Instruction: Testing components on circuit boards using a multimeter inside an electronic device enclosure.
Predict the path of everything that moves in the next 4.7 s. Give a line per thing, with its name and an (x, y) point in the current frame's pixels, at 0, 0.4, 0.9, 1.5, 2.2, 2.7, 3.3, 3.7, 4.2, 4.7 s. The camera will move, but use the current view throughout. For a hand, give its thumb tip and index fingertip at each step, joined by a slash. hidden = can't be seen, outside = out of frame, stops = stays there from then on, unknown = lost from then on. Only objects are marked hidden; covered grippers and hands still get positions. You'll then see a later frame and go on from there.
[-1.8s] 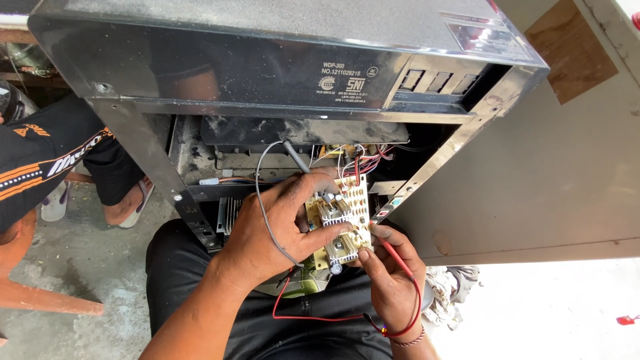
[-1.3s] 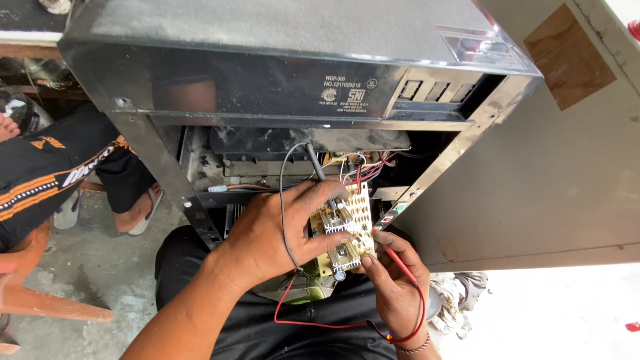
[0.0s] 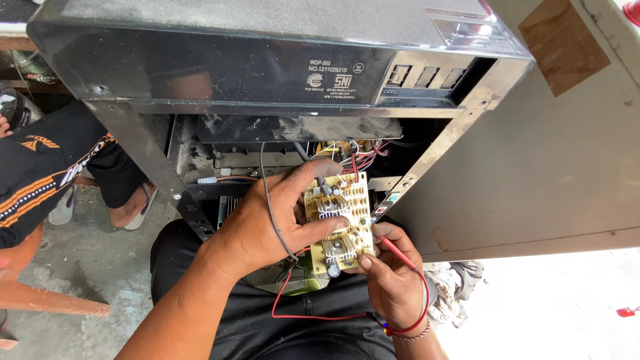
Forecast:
red multimeter probe: (397, 253) (388, 246) (393, 251) (433, 239) (408, 236) (377, 218) (400, 213) (389, 235) (377, 236) (377, 233)
gray multimeter probe: (311, 167) (311, 165) (309, 165) (309, 166) (308, 167) (309, 166) (310, 165) (310, 165) (299, 165) (296, 163)
left hand: (340, 226)/(338, 169) (338, 221)/(338, 164) (336, 219)/(334, 163) (338, 220)/(334, 163) (339, 218)/(334, 162) (340, 220)/(334, 160) (339, 219)/(335, 161) (338, 218)/(334, 163) (340, 215)/(331, 161) (315, 196)/(327, 155)
right hand: (364, 260)/(373, 229) (358, 254)/(366, 226) (377, 261)/(376, 230) (418, 238)/(418, 215) (389, 227)/(392, 202) (383, 207)/(354, 206) (374, 211)/(374, 207) (345, 250)/(368, 219) (324, 272)/(362, 218) (325, 255)/(361, 214)

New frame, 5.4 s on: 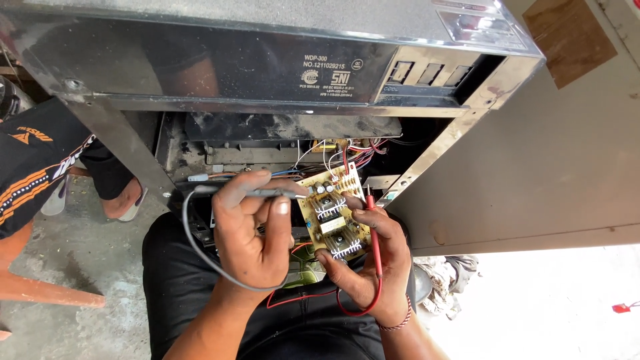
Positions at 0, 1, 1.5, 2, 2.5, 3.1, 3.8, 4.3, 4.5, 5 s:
gray multimeter probe: (250, 192) (245, 203) (238, 196) (235, 197) (252, 213) (274, 239) (277, 238) (273, 242) (277, 243) (283, 238)
left hand: (282, 205)/(268, 183) (265, 227)/(263, 192) (252, 216)/(277, 201) (252, 213)/(274, 192) (269, 225)/(274, 208) (287, 250)/(298, 238) (286, 247)/(303, 239) (290, 250)/(301, 239) (294, 252)/(302, 239) (302, 250)/(305, 233)

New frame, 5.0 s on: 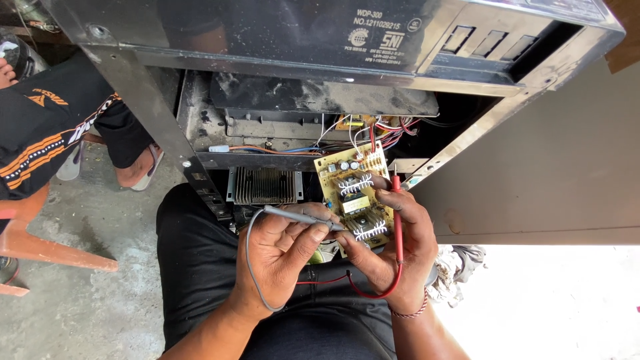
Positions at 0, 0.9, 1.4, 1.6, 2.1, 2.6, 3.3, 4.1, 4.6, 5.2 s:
red multimeter probe: (397, 219) (392, 222) (391, 222) (392, 222) (392, 224) (393, 223) (393, 223) (393, 223) (393, 224) (407, 229)
gray multimeter probe: (303, 218) (316, 155) (331, 147) (337, 146) (349, 138) (338, 133) (344, 130) stops
left hand: (322, 231)/(326, 214) (328, 169)/(337, 165) (340, 160)/(322, 167) (342, 158)/(322, 167) (352, 160)/(327, 138) (340, 159)/(357, 142) (320, 176)/(367, 126) (358, 236)/(373, 129) (356, 203)/(370, 135) (361, 196)/(366, 135)
right hand: (341, 238)/(382, 198) (336, 241)/(376, 200) (334, 240)/(373, 201) (334, 240)/(374, 201) (335, 240)/(375, 201) (335, 240)/(375, 200) (336, 240)/(376, 199) (340, 240)/(375, 200) (336, 242)/(376, 199) (350, 256)/(391, 202)

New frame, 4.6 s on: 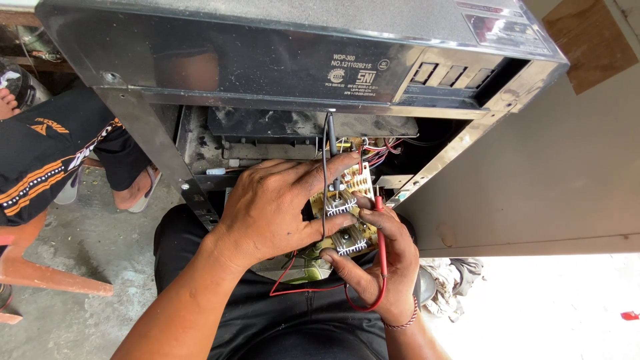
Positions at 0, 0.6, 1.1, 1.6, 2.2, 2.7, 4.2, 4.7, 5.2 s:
yellow circuit board with heat sinks: (343, 213) (345, 212) (347, 209) (348, 209) (348, 209) (348, 208) (329, 215) (318, 205) (321, 203)
red multimeter probe: (381, 237) (393, 242) (427, 238) (408, 241) (403, 240) (404, 240) (390, 257) (381, 254) (374, 259)
gray multimeter probe: (333, 150) (332, 152) (330, 149) (328, 148) (329, 149) (329, 148) (317, 145) (302, 137) (301, 137)
left hand: (346, 218)/(355, 155) (350, 211)/(352, 155) (352, 208)/(352, 155) (353, 208)/(350, 154) (353, 206)/(349, 155) (353, 206)/(350, 154) (335, 217)/(336, 148) (315, 205)/(321, 140) (318, 206)/(322, 145)
right hand: (328, 256)/(364, 213) (341, 269)/(378, 217) (420, 238)/(418, 209) (389, 234)/(393, 217) (383, 228)/(386, 217) (382, 228)/(384, 217) (363, 253)/(369, 230) (356, 253)/(360, 225) (360, 252)/(368, 244)

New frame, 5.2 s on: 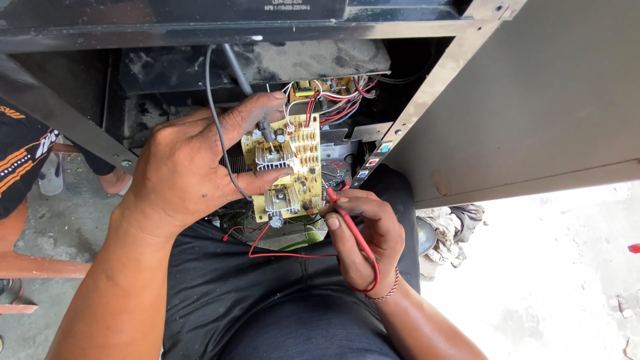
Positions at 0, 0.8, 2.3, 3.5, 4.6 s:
red multimeter probe: (350, 224) (340, 210) (341, 208) (348, 216) (354, 199)
right hand: (335, 218)/(343, 208) (326, 209)/(330, 192) (327, 207)/(331, 190) (333, 214)/(335, 199) (342, 202)/(342, 182)

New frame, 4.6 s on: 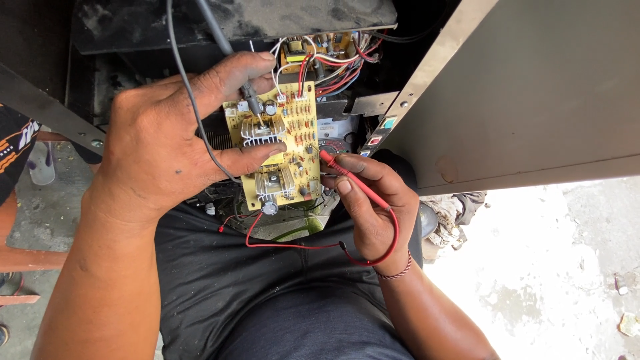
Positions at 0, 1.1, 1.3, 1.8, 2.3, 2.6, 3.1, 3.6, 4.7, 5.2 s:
red multimeter probe: (356, 181) (372, 184) (373, 205) (370, 199) (332, 205) (323, 203) (324, 201) (367, 155) (360, 133) (357, 130)
right hand: (342, 183)/(342, 163) (360, 185)/(363, 158) (399, 189)/(359, 161) (355, 206)/(350, 176) (323, 214)/(306, 205) (321, 214)/(296, 208) (322, 210)/(297, 204) (351, 156)/(348, 142) (334, 134)/(336, 139) (330, 132)/(329, 143)

